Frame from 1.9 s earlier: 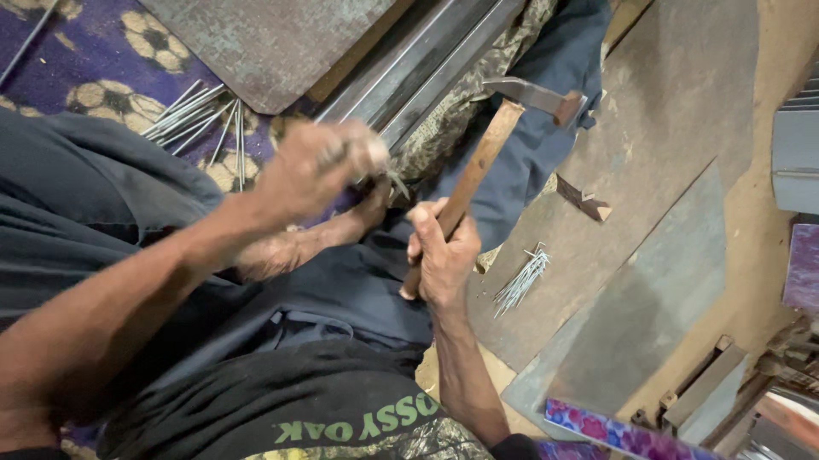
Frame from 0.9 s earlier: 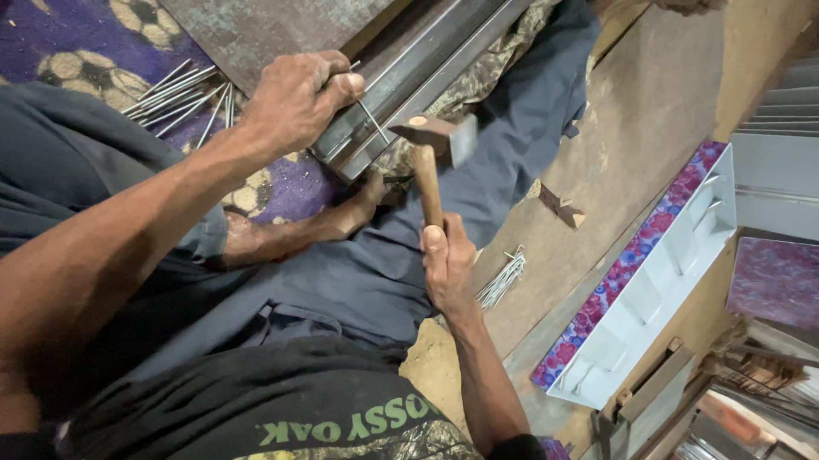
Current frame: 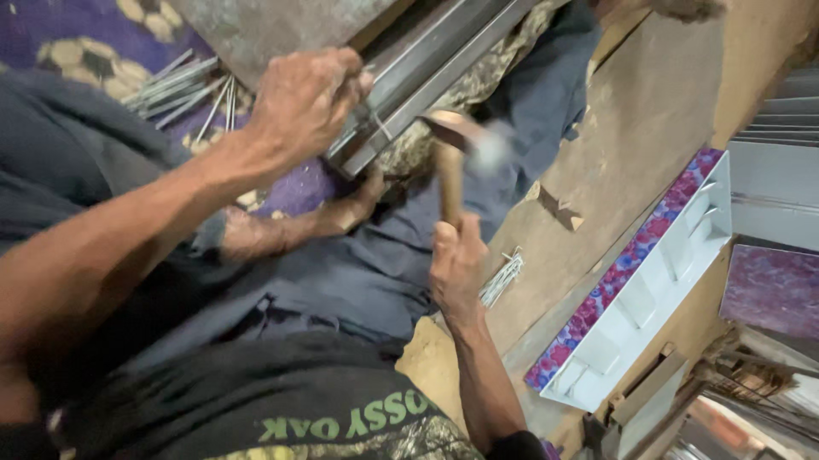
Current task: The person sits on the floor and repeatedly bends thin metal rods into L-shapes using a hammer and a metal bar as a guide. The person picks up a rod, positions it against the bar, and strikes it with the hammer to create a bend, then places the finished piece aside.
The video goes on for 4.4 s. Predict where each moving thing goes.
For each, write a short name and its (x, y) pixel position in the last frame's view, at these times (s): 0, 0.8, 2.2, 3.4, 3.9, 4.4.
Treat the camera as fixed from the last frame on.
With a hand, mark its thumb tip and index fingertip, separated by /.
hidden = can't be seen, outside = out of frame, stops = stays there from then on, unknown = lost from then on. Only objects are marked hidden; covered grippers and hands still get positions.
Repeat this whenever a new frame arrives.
wooden-handled hammer: (450, 181) (430, 187) (415, 191) (459, 146) (448, 210) (601, 366)
thin bent metal rod: (374, 118) (372, 119) (365, 128) (404, 148) (390, 125) (389, 123)
left hand: (365, 76)/(349, 84) (375, 85)/(359, 85) (366, 101)/(349, 100) (385, 190)/(395, 121) (376, 164)/(371, 97) (374, 170)/(367, 103)
right hand: (442, 227)/(443, 224) (430, 220)/(432, 223) (420, 231)/(422, 234) (412, 191)/(406, 192) (446, 247)/(436, 246) (487, 297)/(480, 275)

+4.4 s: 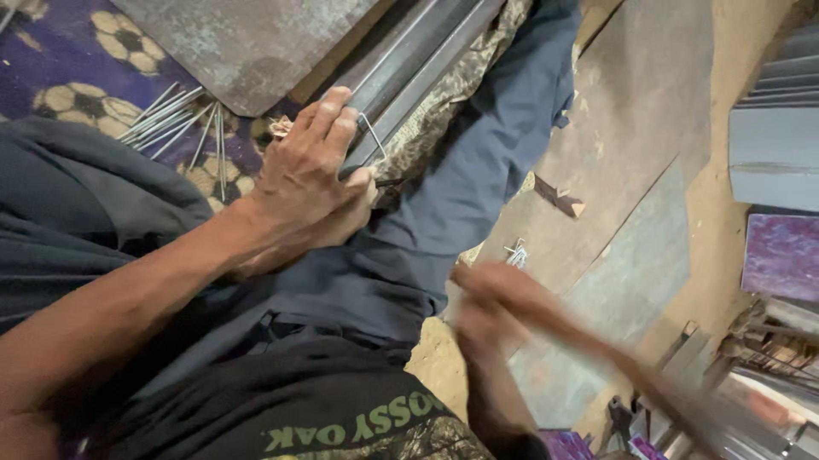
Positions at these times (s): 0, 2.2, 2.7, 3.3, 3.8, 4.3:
wooden-handled hammer: (601, 351) hidden hidden (391, 236) stops

